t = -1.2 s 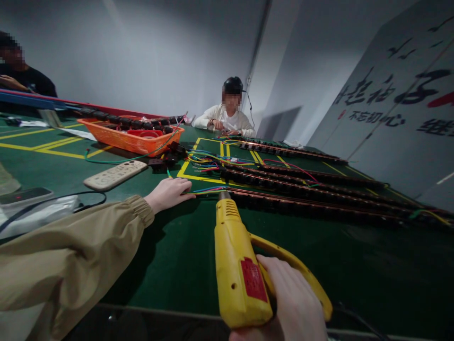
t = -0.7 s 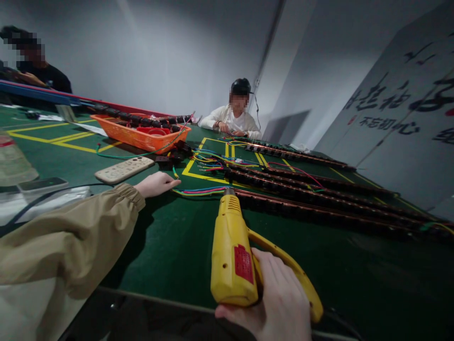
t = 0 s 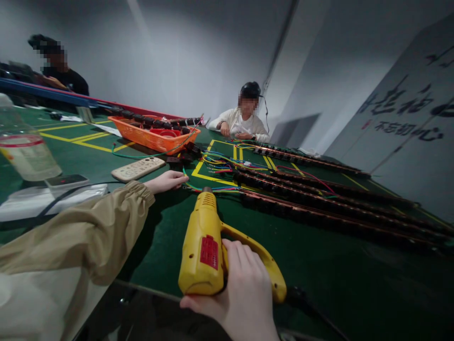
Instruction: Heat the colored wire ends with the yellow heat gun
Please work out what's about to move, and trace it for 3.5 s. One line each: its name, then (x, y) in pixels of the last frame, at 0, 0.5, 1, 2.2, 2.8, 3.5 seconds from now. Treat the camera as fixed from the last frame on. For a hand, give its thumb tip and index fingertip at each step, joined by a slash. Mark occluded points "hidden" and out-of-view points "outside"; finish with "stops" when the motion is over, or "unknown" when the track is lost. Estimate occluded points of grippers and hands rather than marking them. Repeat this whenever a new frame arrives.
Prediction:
yellow heat gun: (206, 246) (188, 239) (187, 238) (233, 239) (203, 242) (177, 242)
phone in beige case: (138, 169) (138, 169) (138, 169) (138, 169) (135, 167) (148, 159)
right hand: (178, 303)/(220, 246) (158, 286)/(201, 239) (203, 275)/(217, 238) (254, 271)/(267, 258) (219, 275)/(237, 254) (205, 277)/(215, 248)

